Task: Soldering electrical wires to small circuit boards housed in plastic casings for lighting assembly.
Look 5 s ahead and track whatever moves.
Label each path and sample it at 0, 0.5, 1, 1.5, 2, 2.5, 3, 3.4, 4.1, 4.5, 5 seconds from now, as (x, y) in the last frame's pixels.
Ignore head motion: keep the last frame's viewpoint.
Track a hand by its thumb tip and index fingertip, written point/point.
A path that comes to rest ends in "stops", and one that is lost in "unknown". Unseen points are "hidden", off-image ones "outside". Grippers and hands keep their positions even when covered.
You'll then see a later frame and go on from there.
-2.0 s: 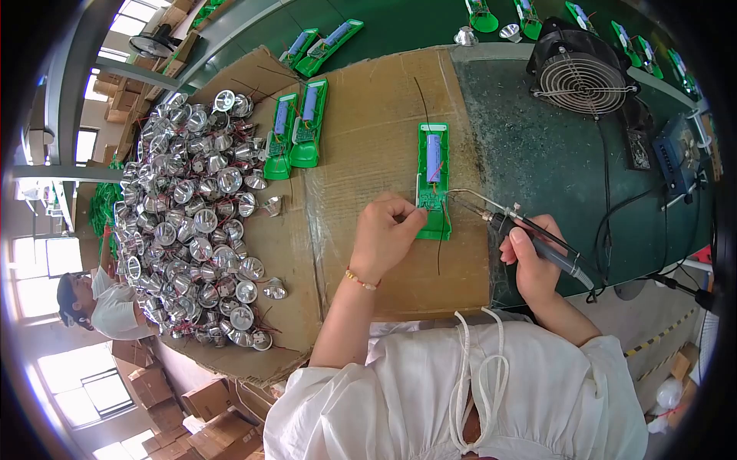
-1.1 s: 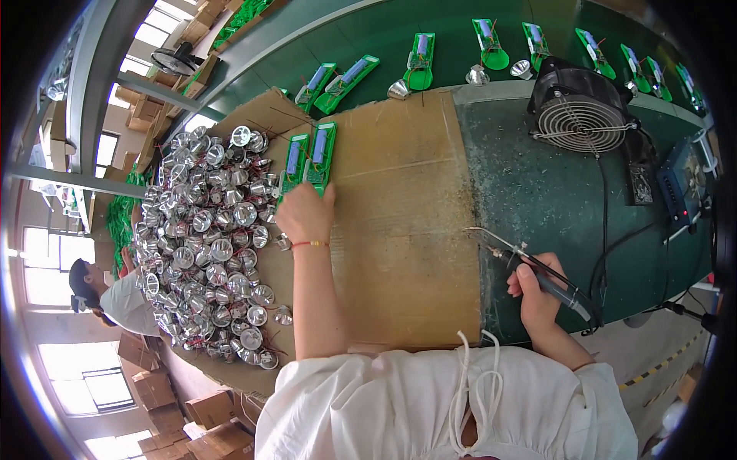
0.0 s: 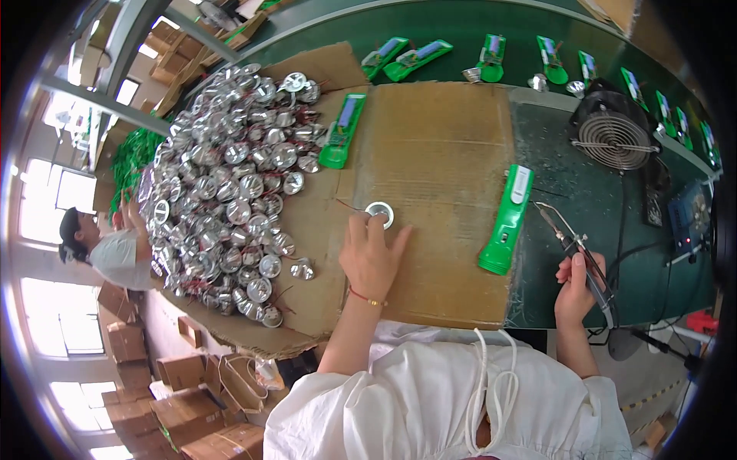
soldering iron: (585, 267) (604, 280) (598, 275) (605, 272) (595, 272) (593, 274) (591, 276) (591, 275) (535, 295) (532, 289) (529, 285)
green casing with battery: (507, 219) (483, 223) (473, 218) stops
small white plastic piece: hidden (515, 175) (515, 175) (507, 146) (465, 170) (479, 174) (484, 171) stops
left hand: (403, 225)/(385, 217) (500, 186)/(489, 166) (480, 166)/(478, 132) (497, 149)/(502, 135) (454, 162)/(448, 163) (463, 165)/(455, 168) (466, 160)/(452, 147) (377, 256)/(369, 256) (440, 243)/(437, 241) (446, 246)/(444, 245) (448, 243)/(442, 246)
right hand: (580, 251)/(578, 251) (603, 266)/(601, 264) (592, 257)/(591, 256) (602, 257)/(601, 257) (588, 253)/(587, 254) unknown

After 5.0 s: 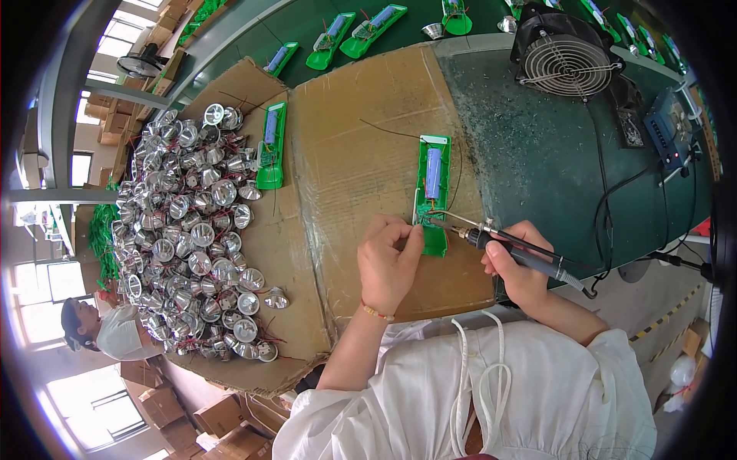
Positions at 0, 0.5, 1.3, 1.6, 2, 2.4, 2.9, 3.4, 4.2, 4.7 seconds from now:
soldering iron: (516, 253) (529, 256) (521, 262) (532, 259) (537, 250) (561, 234) (554, 240) (561, 233) (569, 211) (568, 218)
green casing with battery: (432, 194) (432, 194) (432, 194) (432, 194) (432, 194) (453, 161) outside stops
green casing with battery: (373, 31) (373, 31) (373, 31) (373, 31) (373, 31) (373, 31) (373, 31) outside (431, 182) (431, 182)
green casing with battery: (330, 40) (330, 40) (330, 40) (330, 40) (330, 40) (330, 40) (330, 40) outside (341, 163) (341, 163)
silver reflector with wires: hidden hidden hidden hidden hidden (452, 238) (451, 19) stops
silver reflector with wires: (276, 298) (276, 298) (276, 298) (276, 298) (276, 298) (276, 298) hidden hidden hidden (301, 260)
small white plastic piece: (434, 139) (434, 139) (434, 139) (434, 139) (434, 139) (451, 115) hidden hidden hidden hidden
left hand: (417, 228)/(412, 232) (419, 223)/(414, 229) (424, 235)/(420, 235) (423, 232)/(417, 235) (423, 234)/(418, 236) (426, 208)/(420, 209) outside (385, 35)/(359, 32) (306, 271)/(283, 273) (295, 257)/(294, 256)
right hand: (492, 241)/(498, 241) (512, 244)/(517, 240) (498, 252)/(505, 249) (516, 247)/(520, 242) (524, 243)/(528, 238) (546, 225)/(553, 221) (531, 239)/(543, 228) (543, 230)/(551, 228) (560, 202)/(559, 199) (557, 211)/(557, 205)

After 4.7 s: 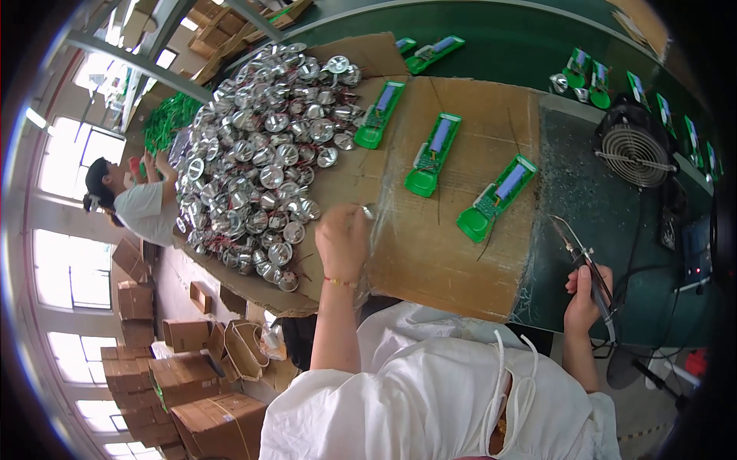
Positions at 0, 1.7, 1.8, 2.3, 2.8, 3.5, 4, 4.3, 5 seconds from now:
soldering iron: (591, 276) (550, 276) (553, 276) (548, 279) (544, 274) (540, 265) (552, 269) (606, 272) (580, 285)
green casing with battery: (497, 199) (497, 199) (497, 199) (497, 199) (497, 199) (497, 199) (497, 199) (500, 191) (544, 61)
green casing with battery: (433, 154) (433, 154) (433, 154) (433, 154) (433, 154) (433, 154) (433, 154) (433, 154) (465, 179)
silver reflector with wires: (366, 213) (457, 259) (458, 256) hidden hidden hidden hidden hidden (528, 77)
left hand: (359, 209)/(358, 209) (473, 224)/(468, 224) (466, 223)/(461, 222) (468, 224)/(464, 219) (463, 218)/(464, 213) (465, 218)/(462, 216) (464, 218)/(460, 215) (462, 217)/(459, 211) (502, 58)/(481, 36)
right hand: (585, 266)/(586, 263) (537, 263)/(546, 262) (541, 264)/(549, 263) (536, 268)/(545, 266) (529, 264)/(539, 261) (524, 250)/(531, 251) (539, 257)/(545, 255) (596, 261)/(606, 257) (564, 271)/(576, 266)

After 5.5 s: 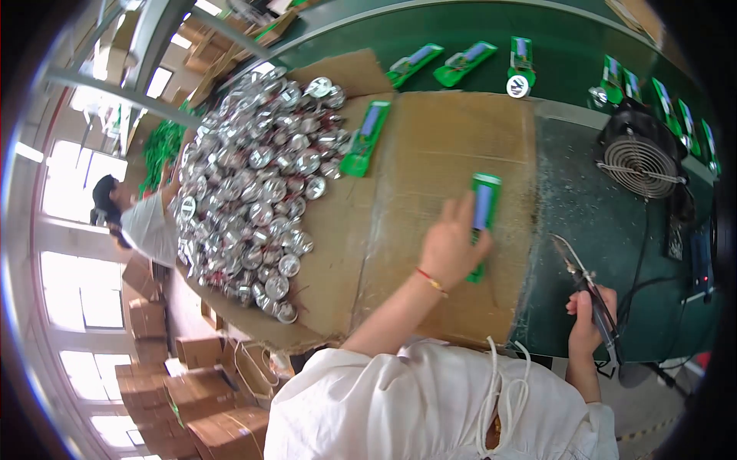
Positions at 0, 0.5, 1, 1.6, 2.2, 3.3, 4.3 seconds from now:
soldering iron: (591, 297) (590, 306) (564, 325) (544, 329) (545, 326) (559, 319) (576, 310)
green casing with battery: (481, 224) (491, 246) (491, 246) (491, 246) (491, 246) (496, 246) (607, 82)
green casing with battery: (464, 63) (464, 63) (464, 63) (464, 63) (464, 63) (464, 63) (503, 58)
silver reflector with wires: hidden hidden (446, 295) hidden hidden (460, 312) (588, 99)
left hand: (484, 231)/(469, 193) (290, 177)/(288, 174) (446, 255)/(445, 253) (469, 276)/(465, 274) (471, 274)/(467, 274) (466, 268)/(465, 268) (488, 82)/(474, 72)
right hand: (584, 291)/(589, 286) (581, 297)/(585, 292) (548, 315)/(557, 308) (522, 316)/(532, 312) (533, 314)/(540, 310) (551, 306)/(556, 303) (561, 296)/(570, 294)

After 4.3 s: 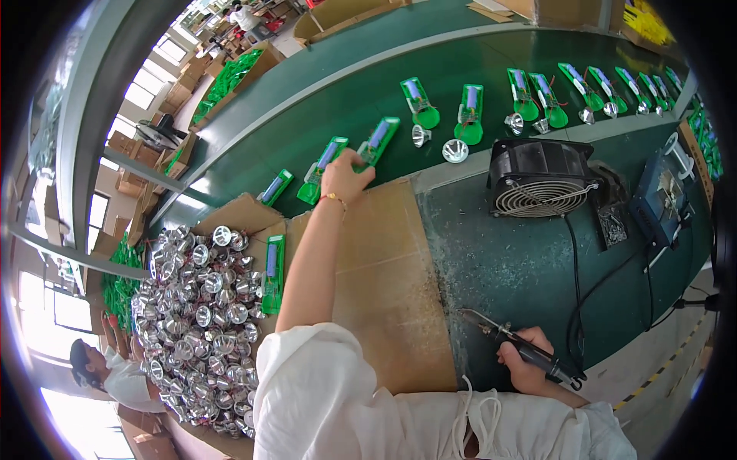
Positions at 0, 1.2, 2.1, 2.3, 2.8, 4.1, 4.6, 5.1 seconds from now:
soldering iron: (524, 350) (528, 333) (508, 355) (484, 355) (480, 356) (486, 349) (474, 349) (505, 348)
green casing with battery: (377, 144) (402, 301) stops
silver reflector with wires: hidden (330, 341) hidden hidden hidden (381, 367) stops
left hand: (372, 171)/(358, 165) (345, 345)/(345, 343) (390, 330)/(386, 331) stops
right hand: (502, 345)/(513, 338) (513, 326)/(518, 324) (487, 351)/(496, 343) (459, 351)/(467, 343) (455, 350)/(464, 345) (467, 339)/(473, 336) (449, 344)/(458, 341) (486, 340)/(494, 336)

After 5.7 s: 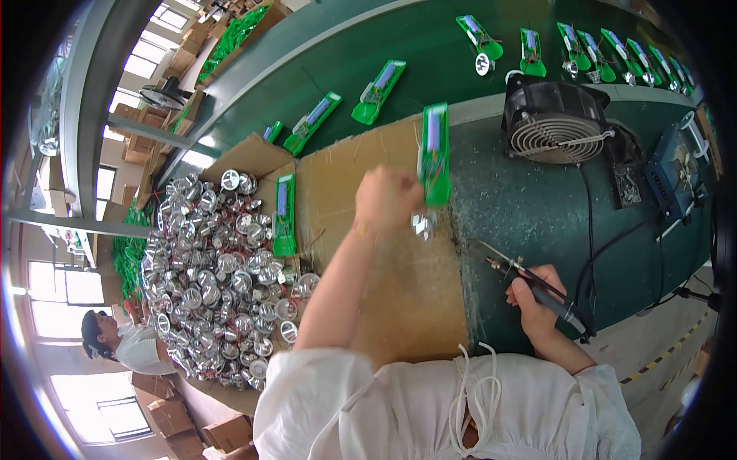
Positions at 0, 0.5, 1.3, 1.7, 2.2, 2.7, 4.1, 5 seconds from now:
soldering iron: (539, 292) (536, 285) (529, 302) (502, 330) (494, 324) (501, 326) (504, 329) (511, 323)
green casing with battery: (434, 154) (444, 84) stops
green casing with battery: (379, 92) (381, 110) (411, 275) stops
silver reflector with wires: (423, 225) (432, 115) stops
silver reflector with wires: (330, 286) (330, 286) (330, 286) (400, 329) hidden hidden hidden hidden
left hand: (417, 184)/(418, 190) (379, 141)/(363, 120) (313, 237)/(313, 236) (397, 300)/(397, 299) (401, 296)/(397, 297) (404, 296)/(399, 297) (411, 301)/(406, 300) (411, 300)/(406, 302)
right hand: (516, 279)/(523, 275) (514, 273)/(520, 271) (516, 292)/(522, 288) (481, 324)/(491, 317) (468, 317)/(479, 312) (475, 315)/(485, 310) (479, 319)/(488, 315) (491, 312)/(500, 308)

